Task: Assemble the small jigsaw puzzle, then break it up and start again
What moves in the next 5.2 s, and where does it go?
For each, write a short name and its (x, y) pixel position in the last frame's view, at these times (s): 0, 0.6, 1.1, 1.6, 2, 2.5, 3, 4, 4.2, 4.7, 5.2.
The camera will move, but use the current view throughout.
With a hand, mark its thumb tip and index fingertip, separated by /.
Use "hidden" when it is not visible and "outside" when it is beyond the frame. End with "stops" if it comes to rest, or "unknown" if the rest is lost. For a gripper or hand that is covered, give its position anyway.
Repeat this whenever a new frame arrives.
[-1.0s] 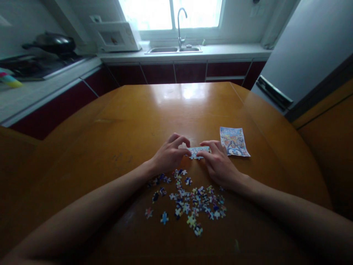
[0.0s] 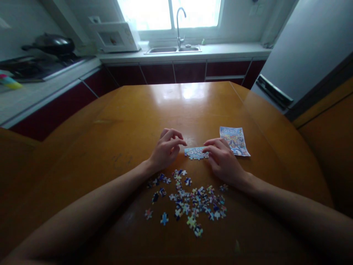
left hand: (177, 144)/(187, 146) (177, 144)/(185, 149) (177, 144)/(184, 149) (172, 139)/(178, 142) (168, 135)/(169, 134) (165, 132)/(167, 129) (167, 134)/(169, 131) stops
right hand: (210, 156)/(203, 155) (207, 168)/(205, 172) (207, 168)/(205, 174) (208, 166)/(205, 169) (213, 161)/(209, 165) (211, 166)/(208, 171) (211, 170)/(209, 176) stops

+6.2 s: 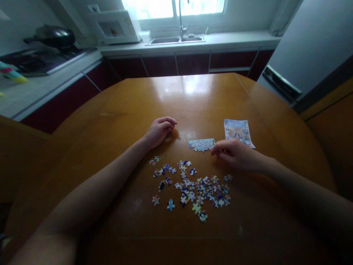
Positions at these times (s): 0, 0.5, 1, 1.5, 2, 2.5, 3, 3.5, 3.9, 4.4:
pale blue jigsaw piece: (191, 196) (191, 196) (191, 196) (191, 196) (191, 196) (191, 196) (191, 196) (193, 197) (198, 175) (204, 148)
left hand: (173, 127)/(175, 124) (173, 127)/(175, 124) (173, 127)/(175, 125) (174, 127)/(176, 125) (174, 127)/(176, 125) (174, 127)/(176, 126) (174, 127)/(176, 126) (175, 127)/(177, 126) (175, 127)/(177, 126) (200, 151)/(201, 146)
right hand: (219, 155)/(213, 158) (219, 149)/(214, 150) (215, 159)/(212, 161) (214, 161)/(211, 163) (211, 164)/(209, 165) (210, 166)/(207, 166) (208, 169)/(205, 170) (193, 196)/(192, 196) (195, 200)/(196, 203) (207, 152)/(209, 149)

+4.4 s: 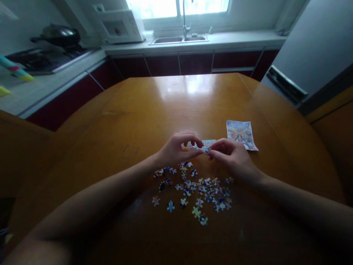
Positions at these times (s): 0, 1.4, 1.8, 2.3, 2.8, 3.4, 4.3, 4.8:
pale blue jigsaw piece: (205, 149) (193, 149) (192, 150) (193, 151) (193, 150) (193, 149) stops
left hand: (202, 153)/(203, 147) (194, 153)/(194, 149) (193, 156)/(193, 151) (193, 152)/(194, 152) (189, 148)/(192, 151) (193, 155)/(200, 153) (194, 152)/(201, 148) (191, 144)/(198, 142)
right hand: (209, 153)/(211, 150) (217, 144)/(216, 147) (217, 144)/(216, 147) (218, 144)/(217, 146) (221, 141)/(216, 142) (210, 160)/(206, 150) (204, 164)/(203, 147) (205, 161)/(204, 147)

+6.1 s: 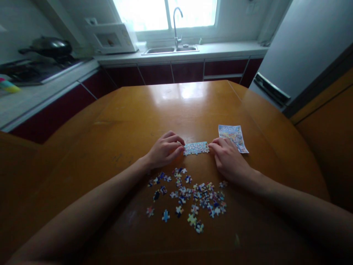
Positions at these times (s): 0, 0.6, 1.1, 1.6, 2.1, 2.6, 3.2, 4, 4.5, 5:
left hand: (183, 149)/(185, 153) (187, 157)/(194, 154) (186, 157)/(194, 150) (181, 145)/(188, 140) (178, 141)/(183, 137) (172, 133)/(175, 131) (163, 130)/(164, 127) (164, 130)/(166, 129) stops
right hand: (216, 152)/(207, 149) (213, 153)/(205, 153) (215, 152)/(204, 148) (226, 139)/(217, 128) (213, 161)/(210, 164) (213, 172)/(215, 176) stops

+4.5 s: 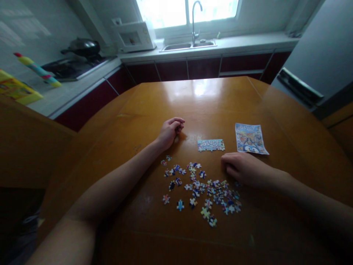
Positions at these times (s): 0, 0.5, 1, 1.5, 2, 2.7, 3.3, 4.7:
pale multicolored jigsaw piece: (202, 186) (202, 186) (202, 186) (202, 186) (202, 186) (202, 185) (207, 174) (222, 151)
left hand: (181, 125)/(183, 123) (181, 125)/(183, 124) (184, 127)/(187, 125) (185, 127)/(189, 127) (185, 127)/(189, 127) (186, 127)/(189, 127) (186, 127)/(189, 127) (188, 129)/(191, 129)
right hand: (228, 168)/(229, 173) (229, 168)/(228, 173) (229, 168)/(228, 173) (229, 168)/(227, 173) (225, 167)/(218, 169) (203, 188)/(202, 185) (210, 178)/(208, 178) (231, 154)/(225, 156)

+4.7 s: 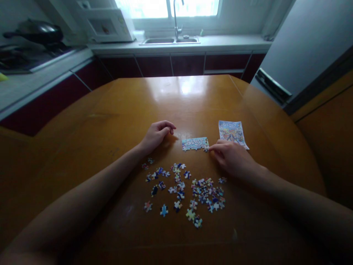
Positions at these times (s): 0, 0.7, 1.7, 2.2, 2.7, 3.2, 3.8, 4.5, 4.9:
right hand: (215, 152)/(209, 155) (214, 151)/(207, 153) (212, 152)/(211, 156) (207, 155)/(209, 156) (207, 155)/(208, 155) (208, 153)/(207, 155) (216, 151)/(216, 157) (215, 164)/(216, 168) (216, 165)/(217, 169)

